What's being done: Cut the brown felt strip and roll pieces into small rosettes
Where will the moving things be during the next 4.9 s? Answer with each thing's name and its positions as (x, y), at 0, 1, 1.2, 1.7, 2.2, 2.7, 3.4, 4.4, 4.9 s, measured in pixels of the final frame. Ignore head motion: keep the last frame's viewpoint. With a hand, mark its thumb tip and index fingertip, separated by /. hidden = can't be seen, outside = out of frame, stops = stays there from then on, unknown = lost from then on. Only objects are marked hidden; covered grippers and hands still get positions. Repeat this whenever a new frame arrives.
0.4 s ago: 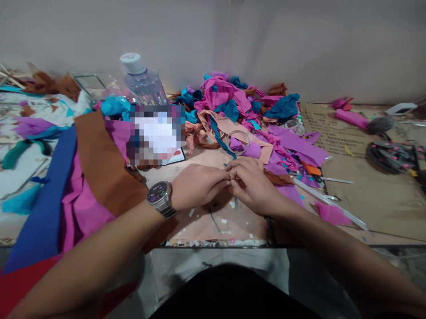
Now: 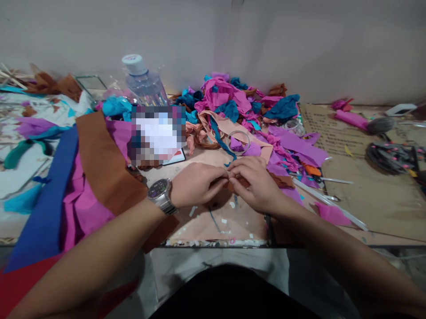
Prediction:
left hand: (225, 181)/(226, 183) (225, 183)/(222, 188) (225, 185)/(219, 190) (226, 191)/(223, 198) (228, 193)/(222, 197) (220, 186)/(222, 190) (221, 177)/(216, 183) (221, 180)/(221, 177) (218, 175)/(217, 178)
right hand: (232, 179)/(231, 180) (232, 181)/(231, 182) (235, 178)/(234, 179) (229, 185)/(228, 187) (230, 187)/(223, 184) (233, 185)/(227, 183) (240, 178)/(240, 181) stops

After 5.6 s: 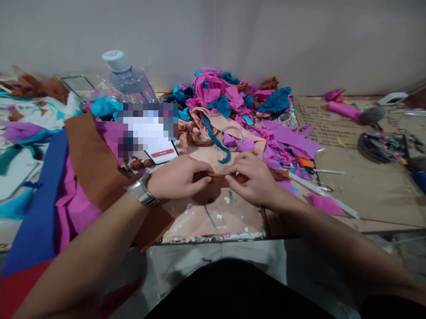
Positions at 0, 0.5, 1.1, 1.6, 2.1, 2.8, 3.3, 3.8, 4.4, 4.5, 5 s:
narrow brown felt strip: (218, 177) (216, 178) (217, 188) (218, 187) (218, 185) (215, 189) (215, 188) (217, 185) (217, 182) stops
left hand: (209, 179)/(211, 181) (206, 178)/(212, 182) (216, 187)/(207, 194) (219, 183)/(213, 192) (221, 183)/(215, 194) (223, 184)/(221, 196) (221, 178)/(221, 191) (219, 179)/(215, 185) stops
right hand: (227, 176)/(228, 179) (225, 177)/(226, 179) (221, 183)/(220, 183) (221, 179)/(219, 179) (221, 178)/(220, 178) (223, 181)/(219, 178) (222, 181)/(217, 179) (222, 178)/(220, 177) stops

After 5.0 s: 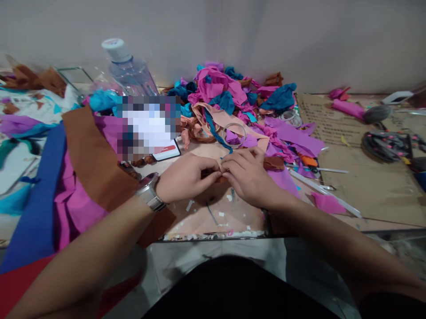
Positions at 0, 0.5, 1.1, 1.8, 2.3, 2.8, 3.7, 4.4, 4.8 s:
left hand: (220, 175)/(217, 181) (221, 174)/(223, 173) (221, 173)/(223, 172) (222, 179)/(219, 181) (220, 185)/(210, 188) (221, 179)/(216, 186) (222, 175)/(221, 179) (223, 172)/(224, 170) (226, 178)/(229, 172)

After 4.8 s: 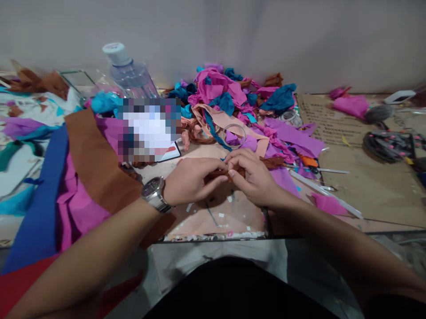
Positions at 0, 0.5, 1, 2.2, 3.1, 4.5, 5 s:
narrow brown felt strip: (225, 175) (222, 175) (225, 177) (224, 160) (222, 187) (216, 190) (220, 189)
left hand: (225, 179)/(229, 173) (218, 182)/(219, 181) (224, 177)/(226, 179) (200, 162)/(204, 157) (222, 184)/(218, 191) (226, 181)/(218, 189) (222, 183)/(217, 188)
right hand: (229, 172)/(230, 174) (227, 175)/(228, 176) (227, 175)/(228, 176) (249, 158)/(252, 160) (226, 180)/(226, 179) stops

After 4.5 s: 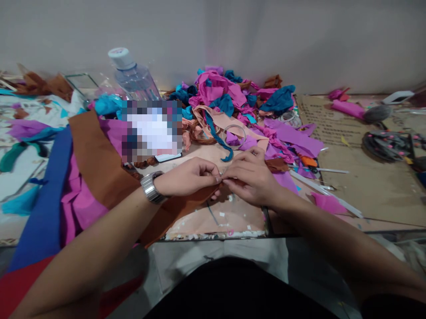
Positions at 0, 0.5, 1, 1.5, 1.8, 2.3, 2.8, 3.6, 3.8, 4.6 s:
narrow brown felt strip: (217, 189) (220, 188) (222, 184) (223, 179) stops

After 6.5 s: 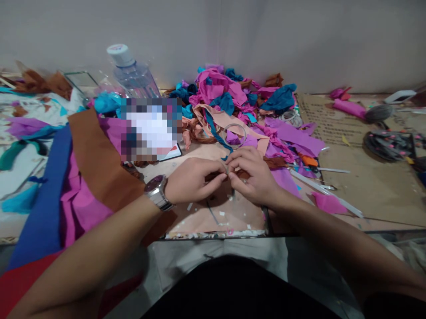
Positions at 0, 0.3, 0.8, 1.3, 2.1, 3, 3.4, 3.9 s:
narrow brown felt strip: (226, 176) (226, 177) (227, 169) (230, 163) (227, 161) (225, 177) (224, 180) (223, 182)
left hand: (224, 178)/(225, 180) (220, 175)/(220, 179) (215, 168)/(213, 173) (213, 167)/(211, 170) (203, 161)/(211, 155) (224, 178)/(221, 182) (224, 178)/(218, 187) (225, 177)/(221, 186)
right hand: (230, 174)/(232, 175) (234, 171)/(236, 172) (240, 164)/(242, 165) (251, 152)/(252, 154) (250, 152)/(252, 154) (227, 174)/(228, 174) stops

